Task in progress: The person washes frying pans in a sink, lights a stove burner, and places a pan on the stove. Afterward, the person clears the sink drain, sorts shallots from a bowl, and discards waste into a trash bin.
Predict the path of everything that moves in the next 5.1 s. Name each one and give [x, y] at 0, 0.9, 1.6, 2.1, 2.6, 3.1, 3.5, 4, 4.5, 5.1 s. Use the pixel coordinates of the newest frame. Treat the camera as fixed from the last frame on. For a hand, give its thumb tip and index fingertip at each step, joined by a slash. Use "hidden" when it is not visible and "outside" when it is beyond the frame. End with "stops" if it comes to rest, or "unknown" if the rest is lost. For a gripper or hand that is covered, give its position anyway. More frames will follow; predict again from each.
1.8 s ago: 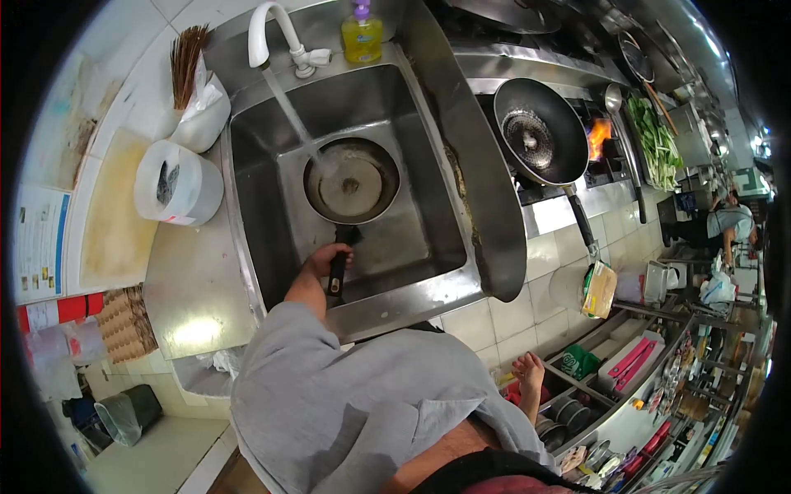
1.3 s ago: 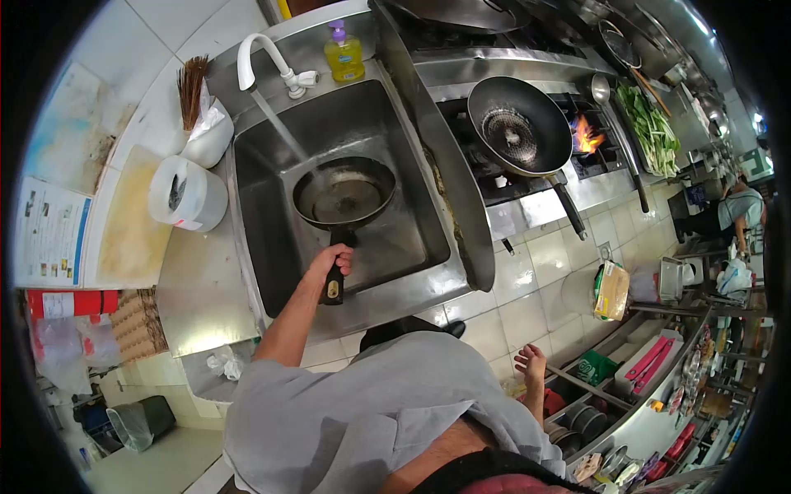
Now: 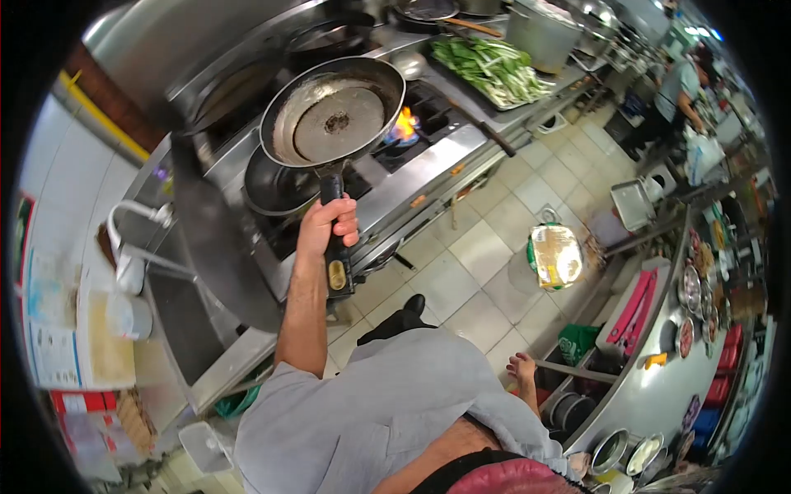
worn frying pan with black and yellow handle: [332, 114] [398, 112] stops
black scouring pad: hidden hidden hidden [249, 326] [249, 326] [249, 326] [249, 326] [253, 320] [193, 278] [117, 319]
left hand: [351, 198]/[342, 201] [440, 159]/[436, 163] [180, 240]/[179, 231] [138, 252]/[142, 249] [164, 220]/[172, 215] [166, 200]/[173, 200] [231, 302]/[233, 298] [243, 317]/[236, 313] [179, 282]/[175, 280] [109, 315]/[100, 317]
right hand: [513, 355]/[515, 351] [518, 361]/[519, 359] [503, 351]/[501, 357] [418, 344]/[422, 344] [420, 399]/[422, 400] [419, 423]/[425, 423] [410, 397]/[413, 397] [414, 403]/[417, 404] [399, 381]/[405, 381] [390, 362]/[396, 362]

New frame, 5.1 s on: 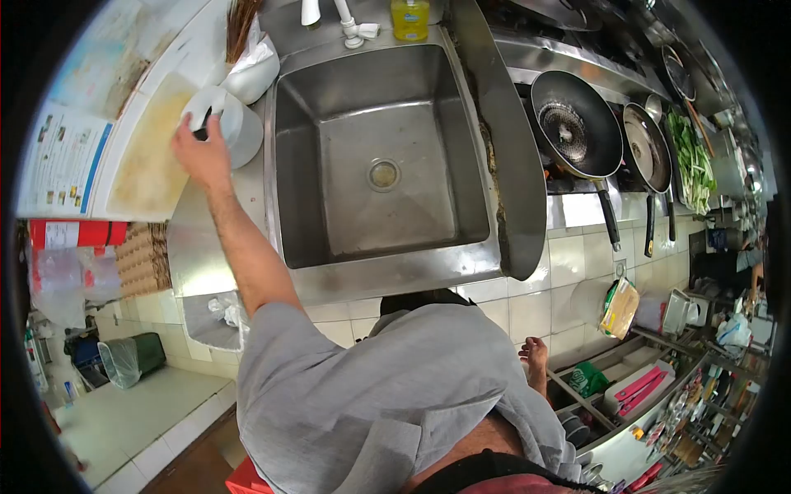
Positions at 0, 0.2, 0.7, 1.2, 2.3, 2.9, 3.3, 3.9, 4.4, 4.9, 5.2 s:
clump of food scraps: [383, 174] [383, 174] [383, 174] [383, 174] [381, 170] [382, 177] [381, 177] [319, 188] [111, 363] hidden hidden
left hand: [215, 116]/[191, 113] [257, 167]/[236, 158] [272, 265]/[253, 258] [291, 251]/[265, 237] [287, 244]/[266, 230] [287, 244]/[266, 229] [287, 245]/[265, 229] [279, 252]/[255, 235] [223, 350]/[224, 331] [223, 360]/[223, 351] [203, 344]/[202, 340]
right hand: [528, 333]/[527, 334] [523, 323]/[522, 321] [423, 281]/[420, 266] [394, 175]/[393, 169] [367, 177]/[377, 165] [368, 180]/[376, 181] [367, 179]/[374, 181] [295, 185]/[309, 190] [114, 382]/[116, 372] [154, 335]/[157, 329] [172, 321]/[166, 318]

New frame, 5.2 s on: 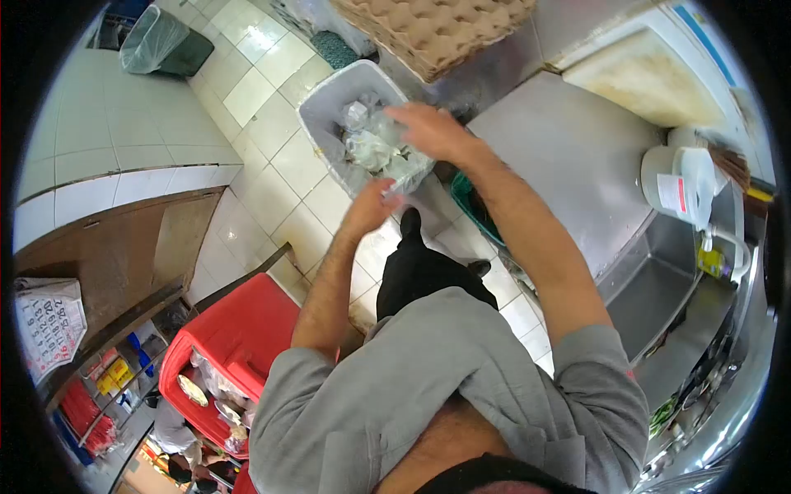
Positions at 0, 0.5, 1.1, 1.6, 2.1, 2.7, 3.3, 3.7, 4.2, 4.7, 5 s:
small bits of food scraps: hidden [603, 254] [603, 254] [601, 252] [600, 254] [662, 271] hidden hidden hidden hidden hidden
left hand: [400, 195]/[393, 180] [576, 222]/[576, 197] [610, 254]/[618, 230] [610, 251]/[615, 226] [610, 252]/[616, 229] [611, 268]/[619, 245] [474, 237]/[472, 214] [558, 187]/[553, 150] [626, 321]/[636, 304] [701, 255]/[712, 257] [706, 247]/[715, 250]
right hand: [408, 125]/[402, 108] [662, 276]/[662, 270] [603, 254]/[604, 250] [596, 249]/[595, 246] [596, 250]/[597, 248] [659, 279]/[659, 269] [542, 186]/[563, 163] [627, 307]/[634, 304] [618, 349]/[631, 341] [617, 361]/[625, 350] [619, 344]/[623, 338]

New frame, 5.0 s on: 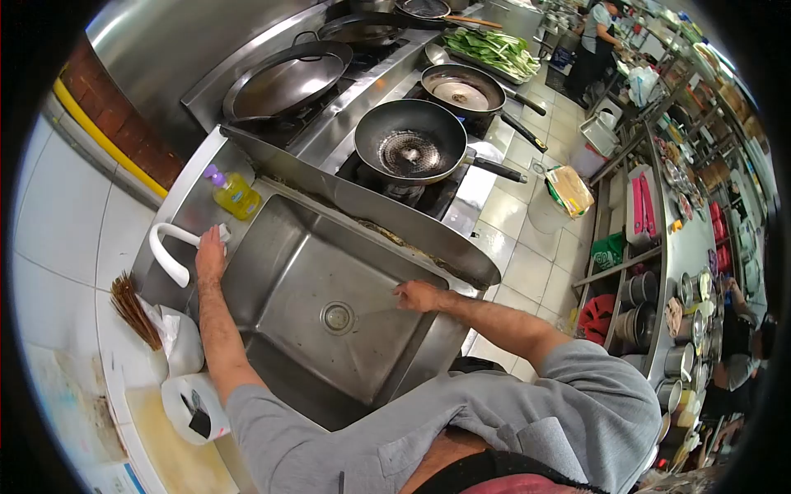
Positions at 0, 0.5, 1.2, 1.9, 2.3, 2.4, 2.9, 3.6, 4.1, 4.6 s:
white faucet handle: [222, 233] [223, 233] [220, 235] [220, 235] [220, 235] [219, 234] [245, 220] [241, 214] [241, 214] hidden
left hand: [223, 242]/[216, 223] [224, 241]/[218, 225] [226, 275]/[227, 277] [243, 237]/[247, 237] [217, 238]/[226, 217] [216, 238]/[225, 219] [253, 214]/[251, 220] [437, 175]/[404, 168] [416, 184]/[390, 195] [519, 270]/[517, 282]
right hand: [403, 302]/[395, 289] [271, 292]/[266, 289] [211, 281]/[216, 285] [389, 305]/[375, 298] [533, 319]/[530, 311] [561, 331]/[560, 325] [574, 351]/[576, 348] [571, 210]/[567, 209] [556, 118]/[553, 111] outside/[476, 2]

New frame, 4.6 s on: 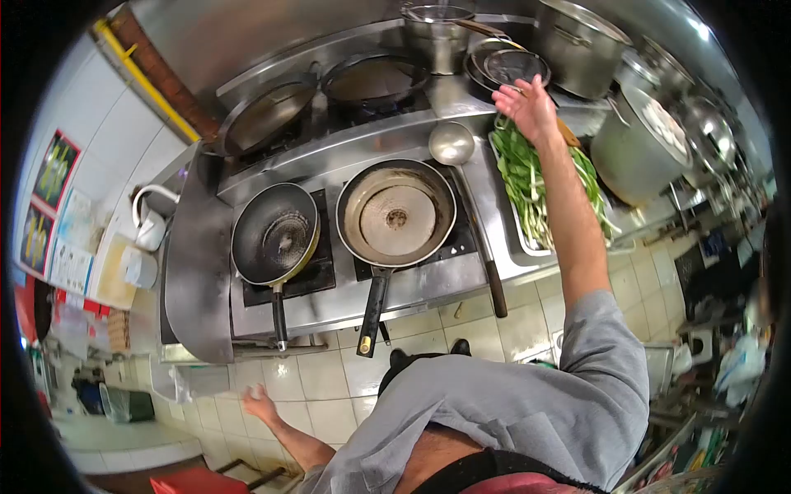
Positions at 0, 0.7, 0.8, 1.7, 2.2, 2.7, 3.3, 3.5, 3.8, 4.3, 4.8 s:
wire skimmer with wooden handle: [438, 12] [438, 4] outside [422, 167] [394, 190] [389, 201] [390, 174] [413, 137] [444, 27] [432, 17] [442, 5]
left hand: [259, 385]/[250, 386] [362, 463]/[368, 468] [351, 457]/[355, 459] [337, 377]/[336, 377] [352, 403]/[352, 403] [352, 389]/[351, 388] [350, 397]/[350, 397] [344, 395]/[344, 395] [345, 379]/[346, 382] [356, 386]/[355, 387] [317, 370]/[318, 369]
right hand: [539, 74]/[515, 79] [471, 19]/[468, 23] [479, 25]/[476, 28] [494, 346]/[499, 306] [490, 349]/[486, 312] [493, 371]/[486, 336] [483, 367]/[477, 334] [495, 334]/[489, 311] [506, 145]/[509, 154] [471, 32]/[465, 33] [510, 320]/[515, 302]

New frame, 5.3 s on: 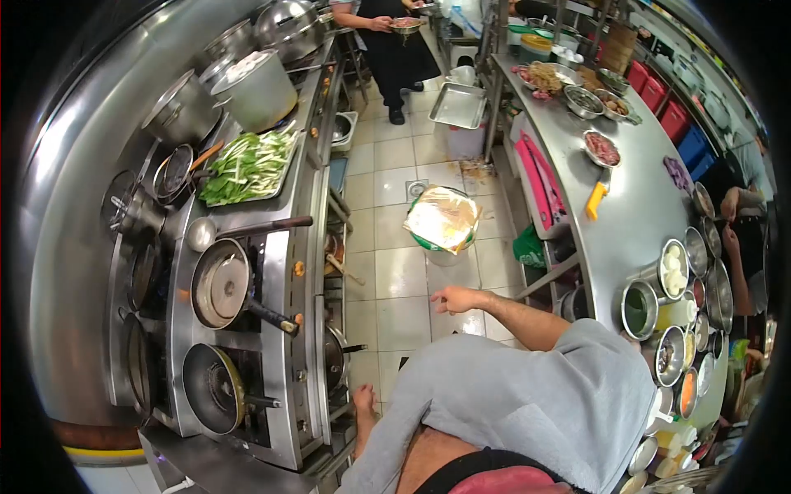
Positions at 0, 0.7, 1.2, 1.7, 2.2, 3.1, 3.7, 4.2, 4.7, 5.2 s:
empty steel mixing bowl: hidden hidden hidden hidden hidden [426, 31] [426, 31] [426, 31] [592, 169] [629, 161]
left hand: [370, 381]/[370, 381] [409, 364]/[404, 366] [403, 276]/[397, 277] [410, 267]/[404, 270] [415, 250]/[409, 254] [410, 220]/[407, 229] [409, 237]/[405, 242] [416, 229]/[412, 233] [434, 214]/[430, 219] [411, 242]/[407, 245]
right hand: [437, 305]/[432, 295] [556, 243]/[558, 233] unknown

